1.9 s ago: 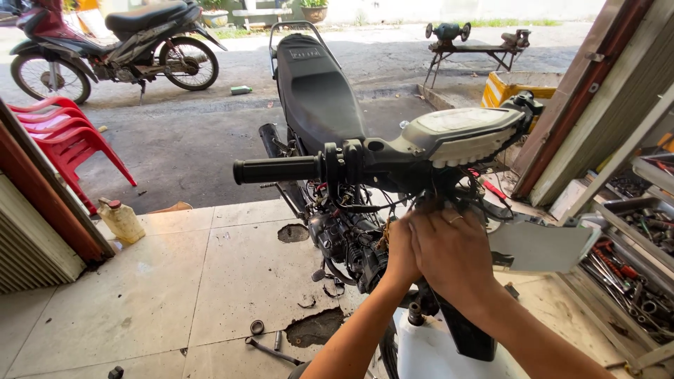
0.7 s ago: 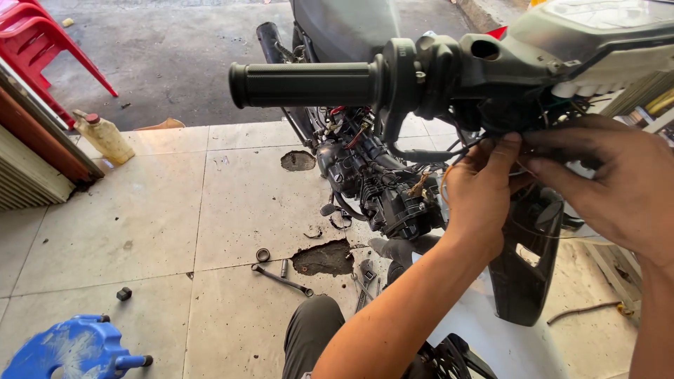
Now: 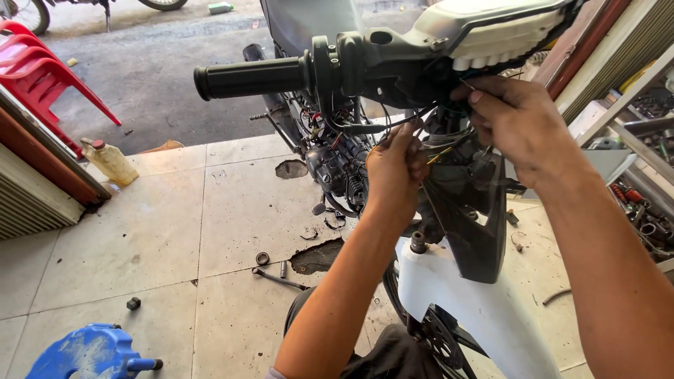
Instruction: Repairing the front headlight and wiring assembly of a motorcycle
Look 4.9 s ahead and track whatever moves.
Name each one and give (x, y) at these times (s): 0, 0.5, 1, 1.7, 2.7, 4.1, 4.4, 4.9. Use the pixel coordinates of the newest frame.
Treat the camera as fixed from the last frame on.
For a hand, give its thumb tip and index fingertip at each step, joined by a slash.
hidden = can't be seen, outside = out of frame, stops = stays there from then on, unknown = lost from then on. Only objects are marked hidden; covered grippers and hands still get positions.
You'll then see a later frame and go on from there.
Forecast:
grey and white speedometer housing: (490, 34) (490, 34) (490, 34) (490, 34) (490, 34) (506, 13) (505, 12) (498, 17)
black motorcycle handlebar: (374, 76) (374, 76) (374, 76) (374, 76) (374, 76) (386, 67) (380, 67) (386, 76)
thin brown wire: (469, 86) (459, 85) (448, 83) (473, 95) (456, 103) (559, 109) (537, 117) (496, 120)
left hand: (411, 126)/(406, 141) (416, 118)/(417, 114) (413, 113)/(416, 111) (418, 125)/(422, 125) (401, 120)/(410, 134) (409, 43)/(404, 0) (412, 43)/outside (405, 21)/outside
right hand: (469, 99)/(453, 94) (447, 86)/(435, 83) (460, 113)/(442, 104) (492, 124)/(464, 115) (478, 150)/(469, 120) (552, 163)/(540, 152) (559, 166)/(544, 142) (552, 158)/(546, 141)

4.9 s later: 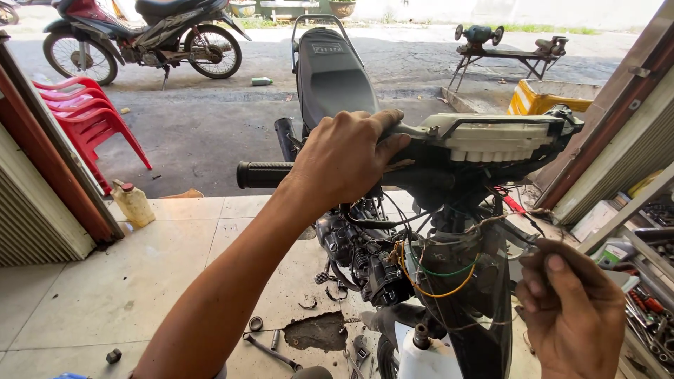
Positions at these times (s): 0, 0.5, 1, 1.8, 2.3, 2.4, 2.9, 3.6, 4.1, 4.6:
grey and white speedometer housing: (490, 137) (482, 135) (475, 141) (470, 138) (470, 140) (469, 139) (466, 138) (471, 139) (477, 138) (485, 133)
black motorcycle handlebar: (395, 174) (385, 181) (378, 182) (377, 184) (377, 182) (378, 183) (376, 182) (376, 183) (381, 180) (388, 182)
thin brown wire: (495, 219) (475, 185) (454, 183) (446, 190) (466, 185) (464, 184) (448, 185) (470, 168) hidden hidden
left hand: (409, 138)/(399, 110) (407, 141)/(395, 117) (403, 143)/(393, 120) (405, 145)/(388, 136) (406, 147)/(393, 133) (405, 146)/(393, 132) (402, 142)/(389, 129) (406, 142)/(387, 134) (412, 146)/(390, 133) (412, 139)/(394, 129)
right hand: (550, 262)/(544, 244) (529, 253)/(530, 251) (458, 203)/(456, 199) (467, 215)/(472, 202) (498, 205)/(500, 195) (499, 200)/(496, 194) (484, 207)/(480, 196) (483, 182)/(484, 164) (463, 193)/(463, 163) (467, 166)/(462, 138)

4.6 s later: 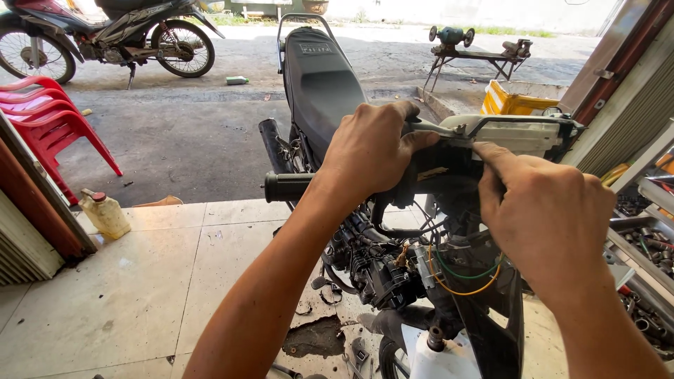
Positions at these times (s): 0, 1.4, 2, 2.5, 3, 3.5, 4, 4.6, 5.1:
grey and white speedometer housing: (503, 135) (506, 125) (484, 127) (491, 114) (469, 135) (478, 147) (502, 130) (502, 144) (505, 148)
black motorcycle handlebar: (416, 183) (421, 180) (421, 180) (421, 180) (416, 191) (460, 194) stops
left hand: (435, 140)/(414, 129) (435, 135)/(415, 124) (430, 137)/(415, 123) (466, 243)/(469, 250) (429, 231)/(435, 209) (465, 221)/(468, 199) (445, 132)/(479, 118) (471, 153)/(514, 113) (476, 125)/(474, 133)
right hand: (489, 168)/(482, 140) (519, 171)/(485, 125) (481, 143)/(473, 114) (496, 131)/(495, 115) (464, 143)/(463, 127) (459, 148)/(463, 122) (497, 149)/(504, 113) (519, 125)/(522, 108) (527, 131)/(535, 120)

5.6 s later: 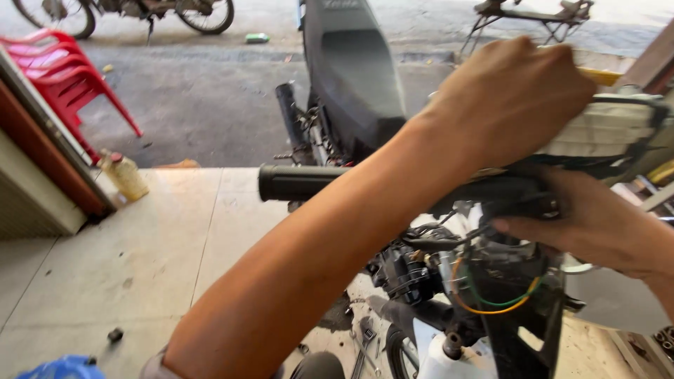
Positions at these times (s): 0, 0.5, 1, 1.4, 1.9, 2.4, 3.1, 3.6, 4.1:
grey and white speedometer housing: (590, 128) (576, 133) (561, 129) (561, 129) (592, 132) (568, 142) (591, 132) (564, 126) (565, 127)
black motorcycle handlebar: (469, 192) (463, 190) (454, 182) (460, 185) (465, 189) (467, 192) (473, 195) (456, 189) (451, 186)
left hand: (553, 89)/(553, 103) (543, 89)/(565, 95) (485, 282)/(487, 270) (457, 262)/(476, 221) (558, 109)/(586, 105) (565, 94)/(578, 117) (549, 107)/(556, 114) (505, 101)/(521, 115) (502, 254)/(516, 230)
right hand: (497, 224)/(496, 191) (491, 224)/(491, 195) (487, 225)/(469, 184) (484, 227)/(471, 182) (482, 225)/(484, 192) (477, 221)/(493, 217) (487, 223)/(498, 203) (472, 225)/(471, 198) (483, 232)/(471, 200)

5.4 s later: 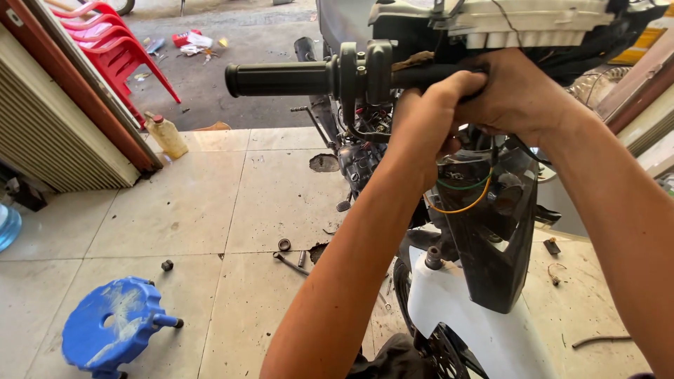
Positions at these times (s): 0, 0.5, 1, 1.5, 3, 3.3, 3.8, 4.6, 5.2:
grey and white speedometer housing: (521, 21) (521, 21) (521, 21) (521, 21) (494, 26) (507, 11) (515, 8) stops
thin brown wire: (508, 19) (508, 19) (508, 19) (512, 52) (481, 31) (463, 29) (487, 44) (450, 35) (461, 67)
left hand: (482, 80)/(467, 96) (476, 77)/(453, 91) (458, 91)/(471, 91) (455, 92)/(462, 79) (438, 143)/(424, 116) (435, 170)/(432, 128) (431, 142)/(437, 138) (463, 170)/(463, 178) (433, 152)/(440, 154)
right hand: (458, 119)/(456, 108) (464, 98)/(454, 97) (523, 91)/(533, 70) (542, 66)/(524, 46) (510, 53)/(489, 28) (506, 51)/(484, 51) (509, 71)/(508, 49) (461, 56)/(455, 24) (472, 113)/(476, 77)

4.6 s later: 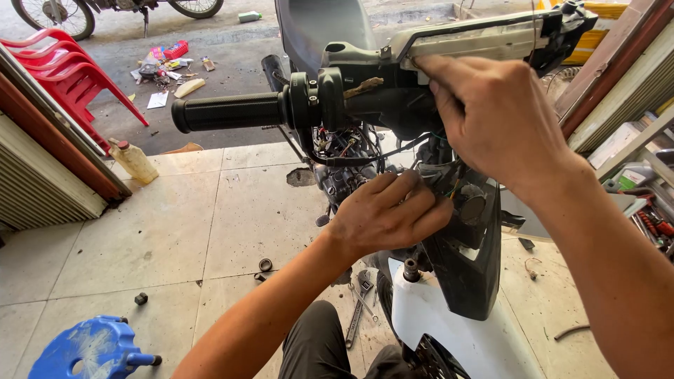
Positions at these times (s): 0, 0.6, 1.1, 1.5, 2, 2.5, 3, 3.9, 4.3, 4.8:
grey and white speedometer housing: (469, 44) (469, 44) (500, 44) (523, 41) (503, 41) (503, 48) (488, 42) stops
black motorcycle handlebar: (348, 103) (348, 103) (348, 103) (348, 103) (348, 103) (361, 96) (366, 82) stops
thin brown wire: (416, 65) (429, 94) (458, 111) (468, 103) (467, 104) (469, 123) (451, 124) (461, 122) (454, 113) (443, 108)
left hand: (442, 195)/(442, 202) (411, 180)/(418, 181) (460, 67)/(445, 42) (452, 30)/(419, 43) (394, 41)/(357, 60) (408, 124)/(400, 56) (413, 139)/(419, 132) (448, 132)/(456, 129) (446, 130)/(444, 135) (448, 140)/(452, 138)
right hand: (428, 86)/(420, 57) (444, 137)/(444, 103) (450, 151)/(452, 144) (467, 149)/(467, 139) (469, 151)/(471, 142) (465, 162)/(469, 156) (450, 164)/(456, 160) (470, 150)/(485, 143) (484, 137)/(482, 123) (465, 113)/(462, 107)

